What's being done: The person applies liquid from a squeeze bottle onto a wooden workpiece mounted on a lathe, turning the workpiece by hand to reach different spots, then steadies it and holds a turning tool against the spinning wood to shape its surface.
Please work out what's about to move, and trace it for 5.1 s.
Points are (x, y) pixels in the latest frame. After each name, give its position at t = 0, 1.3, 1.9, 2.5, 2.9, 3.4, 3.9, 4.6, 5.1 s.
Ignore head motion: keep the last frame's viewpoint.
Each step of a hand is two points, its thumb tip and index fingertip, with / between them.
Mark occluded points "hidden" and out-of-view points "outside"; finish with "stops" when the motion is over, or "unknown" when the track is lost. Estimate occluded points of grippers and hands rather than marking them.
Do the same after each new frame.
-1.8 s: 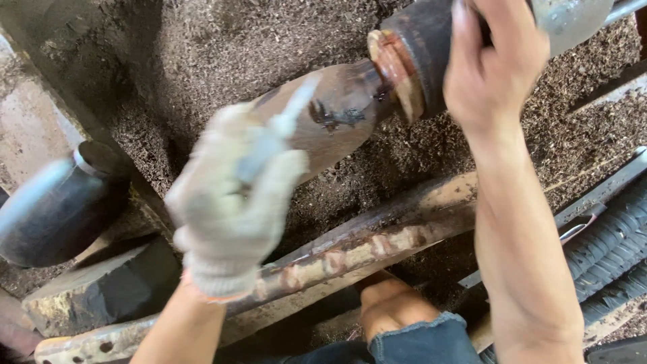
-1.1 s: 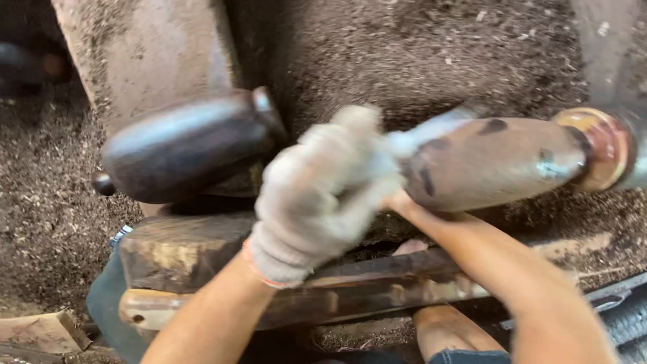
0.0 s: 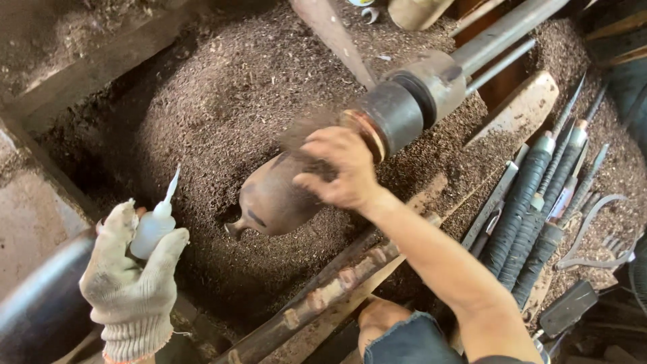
small translucent squeeze bottle: (152, 233) (149, 238) (155, 236) (166, 236) (194, 240) (286, 188) (339, 168) (346, 166) (349, 167)
left hand: (181, 227)/(143, 208) (173, 243)/(138, 216) (179, 239)/(141, 211) (191, 243)/(157, 210) (212, 247)/(176, 209) (303, 188)/(287, 160) (358, 174)/(336, 143) (362, 167)/(343, 140) (367, 169)/(347, 146)
right hand: (298, 185)/(304, 162) (288, 217)/(274, 161) (320, 206)/(325, 156) (353, 212)/(369, 161) (350, 211)/(347, 151) (350, 212)/(351, 155) (389, 234)/(396, 208) (387, 231)/(394, 208) (390, 229)/(394, 208)

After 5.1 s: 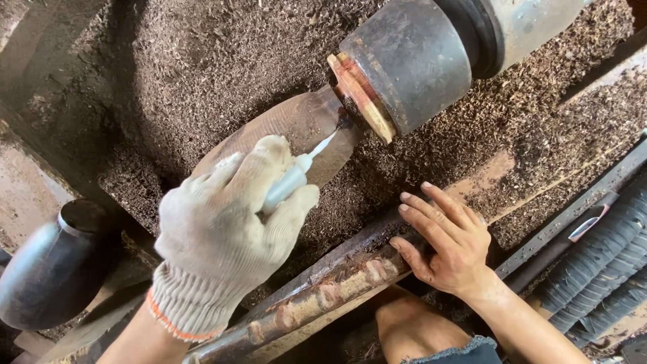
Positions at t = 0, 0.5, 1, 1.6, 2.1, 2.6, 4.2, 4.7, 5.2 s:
small translucent squeeze bottle: (286, 184) (255, 206) (217, 213) (182, 230) (134, 267) (182, 264) (286, 203) (307, 213) (271, 224)
brown vase-shaped wooden workpiece: (275, 149) (275, 149) (275, 149) (275, 149) (282, 160) (271, 168) hidden (263, 162) (266, 164)
dark cylindrical metal lathe chuck: (406, 64) (406, 64) (406, 64) (406, 64) (414, 60) (405, 72) hidden (402, 75) (403, 79)
left hand: (319, 184)/(284, 148) (286, 203)/(260, 168) (257, 209)/(213, 168) (220, 218)/(182, 186) (152, 262)/(113, 230) (217, 260)/(173, 221) (319, 198)/(277, 164) (332, 206)/(298, 172) (303, 220)/(262, 184)
right hand: (394, 234)/(404, 208) (393, 232)/(402, 208) (393, 231)/(400, 210) (410, 195)/(420, 165) (359, 91)/(350, 69) (337, 51)/(338, 50) unknown

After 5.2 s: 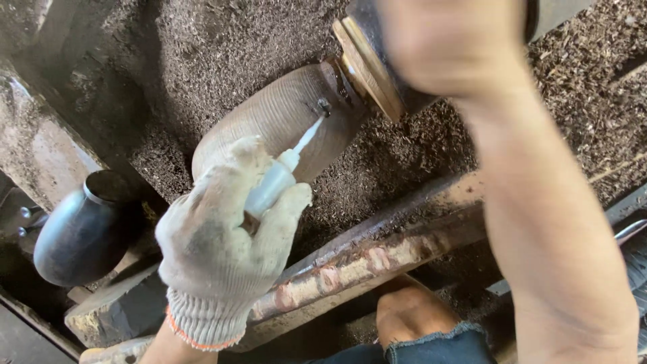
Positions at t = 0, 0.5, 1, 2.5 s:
small translucent squeeze bottle: (270, 187) (270, 178) (260, 180) (267, 202)
left hand: (303, 184)/(261, 145) (303, 177)/(252, 136) (292, 176)/(250, 143) (300, 196)/(260, 161)

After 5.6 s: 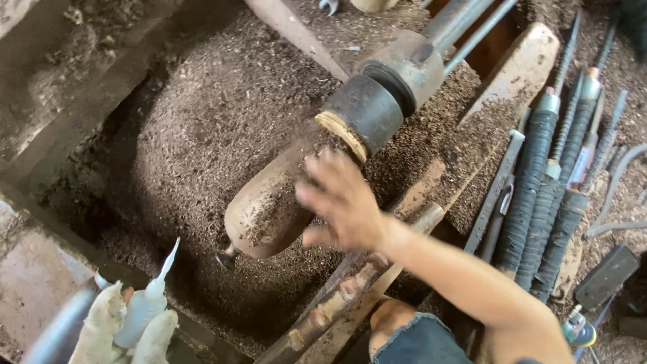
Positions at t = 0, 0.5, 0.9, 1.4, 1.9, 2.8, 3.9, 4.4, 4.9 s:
small translucent squeeze bottle: hidden (138, 316) (142, 320) (144, 331) (137, 333) (279, 238) (297, 227) (302, 234) (305, 226)
brown vase-shaped wooden workpiece: (276, 202) (276, 202) (276, 202) (276, 202) (276, 202) (282, 201) (278, 200) (284, 196) (288, 192)
right hand: (303, 239)/(294, 184) (312, 232)/(326, 180) (284, 249)/(277, 173) (290, 216)/(294, 149) (281, 254)/(250, 192) (353, 172)/(342, 117) (364, 157)/(365, 121) (357, 156)/(361, 114) (357, 160)/(323, 108)

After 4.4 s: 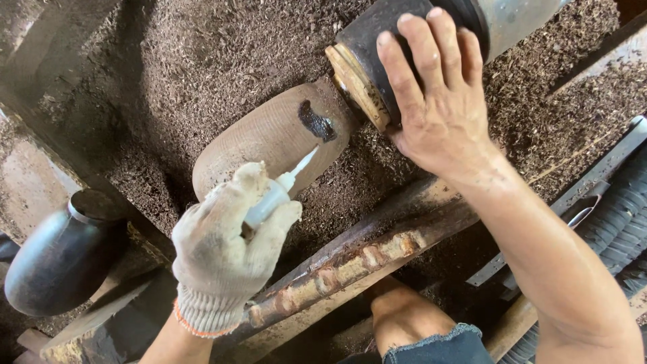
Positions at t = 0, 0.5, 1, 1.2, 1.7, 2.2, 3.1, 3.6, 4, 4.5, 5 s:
small translucent squeeze bottle: (267, 202) (268, 194) (283, 162) (286, 156) (284, 182) (292, 179) (255, 198) (77, 264) (47, 269) (100, 251) (118, 238)
dark cylindrical metal lathe chuck: (396, 58) (396, 60) (385, 58) (383, 63) (400, 75) (383, 69) (393, 68) (400, 46) stops
left hand: (296, 203)/(258, 164) (294, 186)/(263, 148) (313, 157)/(276, 127) (316, 150)/(281, 118) (314, 180)/(273, 140) (323, 182)/(278, 138) (287, 193)/(236, 153) (101, 259)/(55, 237) (81, 269)/(9, 239) (133, 248)/(81, 217) (148, 239)/(100, 210)
right hand: (382, 106)/(391, 45) (372, 115)/(340, 29) (378, 89)/(376, 55) (376, 87)/(375, 51) (360, 8)/(370, 19) (379, 28)/(370, 31) (391, 25)/(384, 31) (328, 229)/(330, 217) (331, 211)/(302, 193) (357, 223)/(353, 205) (323, 204)/(322, 127)

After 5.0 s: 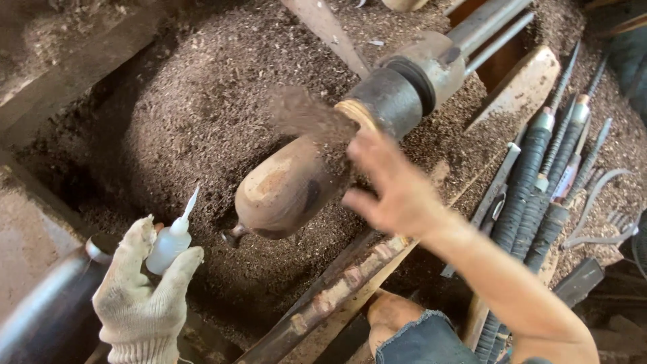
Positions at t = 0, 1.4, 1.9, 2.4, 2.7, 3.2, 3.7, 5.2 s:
small translucent squeeze bottle: (168, 248) (182, 246) (181, 249) (178, 251) (196, 244) (305, 182) (341, 157) (233, 200)
left hand: (198, 247)/(150, 222) (206, 252)/(166, 217) (209, 254)/(168, 219) (206, 261)/(168, 221) (215, 249)/(185, 220) (320, 181)/(308, 169) (357, 157)/(336, 134) (250, 197)/(204, 171)
right hand: (345, 207)/(344, 149) (358, 185)/(366, 127) (361, 211)/(366, 155) (346, 211)/(348, 144) (339, 198)/(330, 125) (391, 232)/(391, 213) (393, 230)/(392, 214) (315, 81)/(339, 85)

